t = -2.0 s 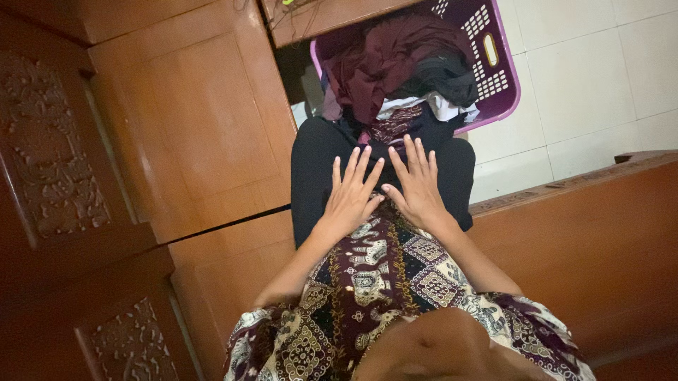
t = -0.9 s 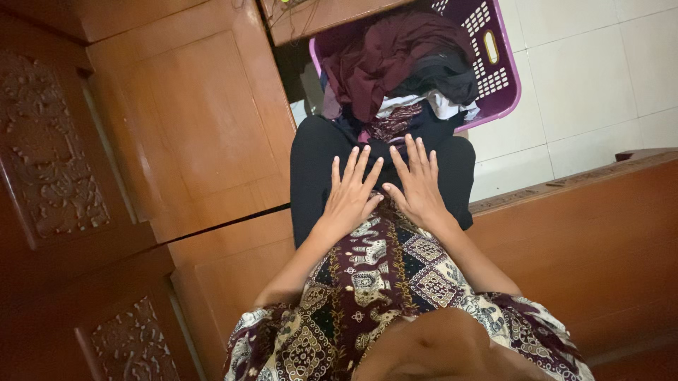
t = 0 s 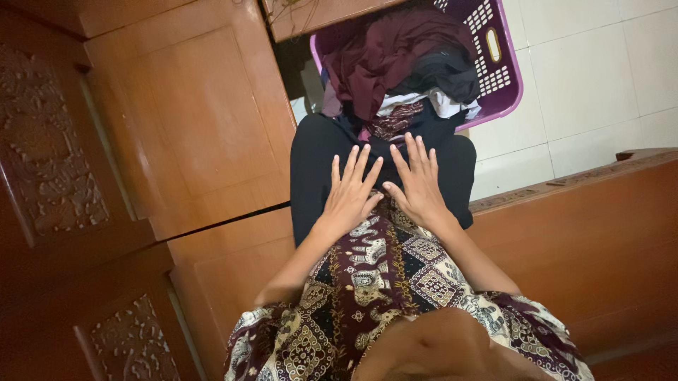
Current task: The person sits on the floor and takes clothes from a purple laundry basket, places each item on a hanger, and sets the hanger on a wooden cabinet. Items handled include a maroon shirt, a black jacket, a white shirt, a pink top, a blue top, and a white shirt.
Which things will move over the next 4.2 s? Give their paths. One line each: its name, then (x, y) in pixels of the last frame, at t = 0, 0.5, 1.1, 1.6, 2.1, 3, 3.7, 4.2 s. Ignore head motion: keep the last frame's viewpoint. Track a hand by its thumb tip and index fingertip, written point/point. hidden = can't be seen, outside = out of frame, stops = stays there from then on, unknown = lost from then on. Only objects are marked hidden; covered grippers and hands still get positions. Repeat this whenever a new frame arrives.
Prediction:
maroon shirt: (389, 53) (389, 53) (389, 52) (391, 50) (385, 55) (423, 94) (408, 114) (405, 125)
left hand: (381, 196)/(380, 158) (365, 165)/(365, 152) (339, 137)/(339, 130) (335, 129)/(337, 123) (384, 139)/(360, 94) (388, 176)/(399, 153) (392, 119)/(404, 121) (397, 113)/(409, 102)
right hand: (384, 183)/(393, 145) (409, 138)/(412, 129) (390, 78)/(393, 81) (395, 73)/(394, 77) (395, 100)/(401, 102) (405, 140)/(408, 114) (382, 163)/(370, 142) (447, 106)/(433, 102)

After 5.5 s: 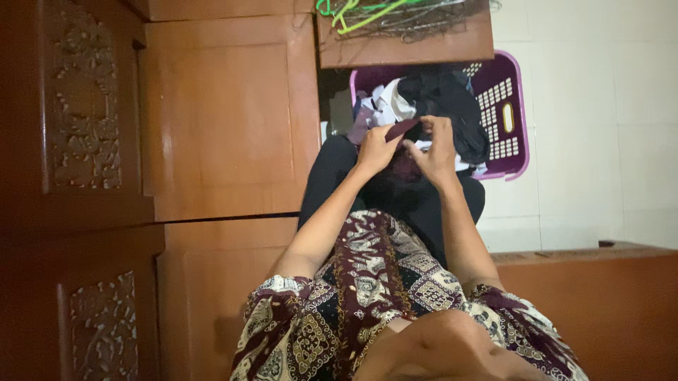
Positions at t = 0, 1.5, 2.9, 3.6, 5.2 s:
maroon shirt: (400, 159) (383, 122) (396, 136) (418, 138) (428, 136)
lime plastic hanger: (366, 14) (366, 14) (487, 34) (518, 154) (489, 97)
left hand: (401, 134)/(400, 128) (366, 90)/(366, 89) (390, 101)/(382, 91) (435, 112)/(438, 110) (456, 36)/(446, 32)
right hand: (409, 141)/(423, 119) outside (513, 78)/(494, 78) (513, 124)/(494, 136) (484, 96)/(463, 103)

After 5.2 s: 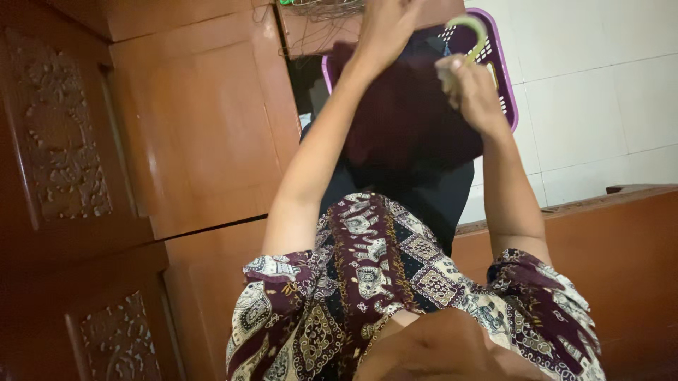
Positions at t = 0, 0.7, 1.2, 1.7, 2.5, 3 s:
maroon shirt: (408, 111) (429, 77) (442, 89) (437, 90) (443, 104) (435, 78)
lime plastic hanger: (453, 61) (487, 36) (481, 42) (488, 47) (476, 54) (452, 17)
left hand: outside (436, 87)/(433, 82) (407, 91)/(403, 80) (389, 67)/(383, 66) (412, 96)/(407, 64) (383, 68)/(386, 47)
right hand: (459, 60)/(440, 71) (495, 17)/(475, 16) (490, 37)/(472, 45) (504, 32)/(497, 48) (490, 42)/(483, 55) (554, 61)/(559, 37)

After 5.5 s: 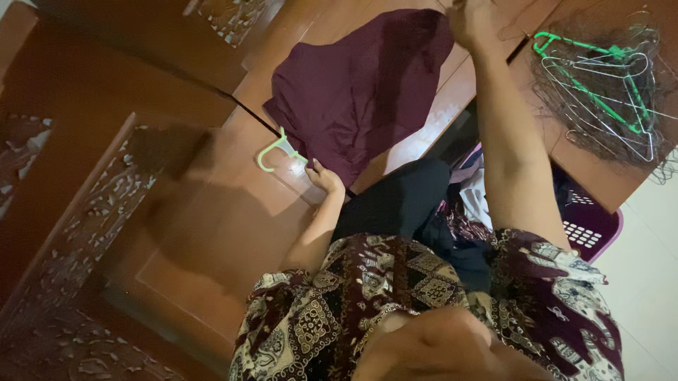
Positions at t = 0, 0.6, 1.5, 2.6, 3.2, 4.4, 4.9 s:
maroon shirt: (355, 90) (337, 113) stops
lime plastic hanger: (286, 148) (268, 170) stops
black jacket: hidden (532, 219) (538, 229) (540, 256) (526, 270) (493, 258) (486, 239)
dark wire hanger: hidden hidden hidden (513, 145) (513, 145) (513, 145) (513, 127)
left hand: (311, 154)/(308, 155) (372, 160)/(366, 148) (446, 207)/(451, 206) (527, 246)/(540, 237) (537, 250)/(538, 241) (481, 241)/(475, 229) (466, 244)/(465, 231)
right hand: (447, 9)/(451, 3) (488, 172)/(484, 172) (534, 257)/(552, 256) (552, 273)/(558, 274) (557, 295)/(557, 287) (524, 226)/(533, 213) (493, 141)/(512, 131)

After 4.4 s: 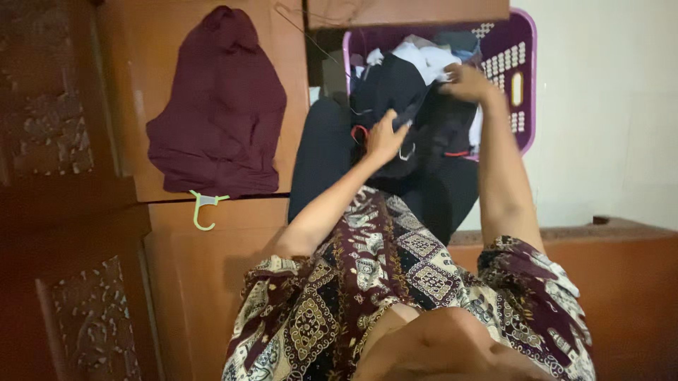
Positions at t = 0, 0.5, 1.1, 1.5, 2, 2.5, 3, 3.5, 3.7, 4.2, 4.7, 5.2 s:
black jacket: (424, 132) (411, 122) (408, 127) (426, 129) (430, 116) (440, 96) (447, 98) (442, 121) (445, 115) (440, 97) (445, 85) (448, 68)
dark wire hanger: (323, 32) (330, 6) outside (651, 63) (671, 111) (590, 78) (609, 65) (628, 72) (641, 69) (566, 69) (586, 44) (579, 18)
left hand: (408, 125)/(398, 119) (402, 137)/(395, 127) (411, 138)/(405, 125) (442, 111)/(438, 101) (467, 52)/(459, 43) (462, 22)/(457, 21) (435, 33)/(432, 16) (463, 72)/(460, 45) (448, 85)/(432, 69) (407, 54)/(404, 45) (406, 43)/(411, 28) (417, 20)/outside
right hand: (440, 83)/(441, 66) (366, 30)/(377, 8) (404, 21)/(403, 26) (619, 35)/(582, 62) (655, 95)/(610, 108) (571, 72)/(536, 89) (583, 52)/(561, 81) (547, 42)/(541, 65) (570, 41)/(559, 57) (557, 62)/(545, 69) (602, 40)/(596, 46) (442, 94)/(456, 69)

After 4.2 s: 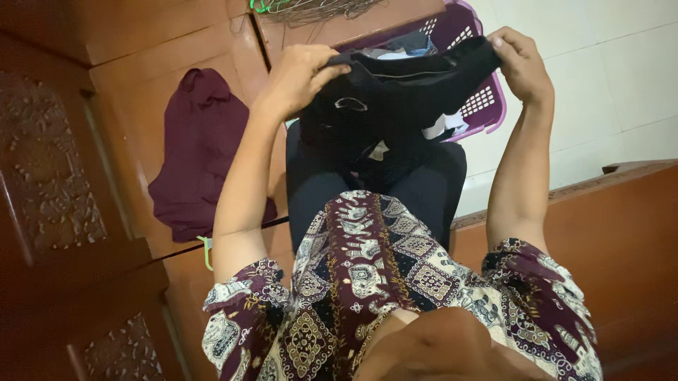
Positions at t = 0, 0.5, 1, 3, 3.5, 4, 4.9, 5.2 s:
black jacket: (392, 101) (393, 89) (376, 77) (216, 105) (207, 110) (186, 119) stops
dark wire hanger: (413, 72) (413, 53) (420, 24) (185, 179) (182, 193) hidden hidden hidden
black garment with white piping: (337, 99) (337, 99) (337, 99) (337, 99) (337, 99) (337, 99) (352, 90) (373, 53)
left hand: (344, 71)/(340, 63) (339, 62)/(340, 48) (329, 44)/(328, 25) (228, 180)/(232, 175) (222, 181)/(229, 183) (245, 168)/(231, 168) (338, 84)/(332, 73) (375, 17)/(376, 11)
right hand: (495, 41)/(487, 50) (531, 12)/(527, 18) (405, 94)/(413, 67) unknown

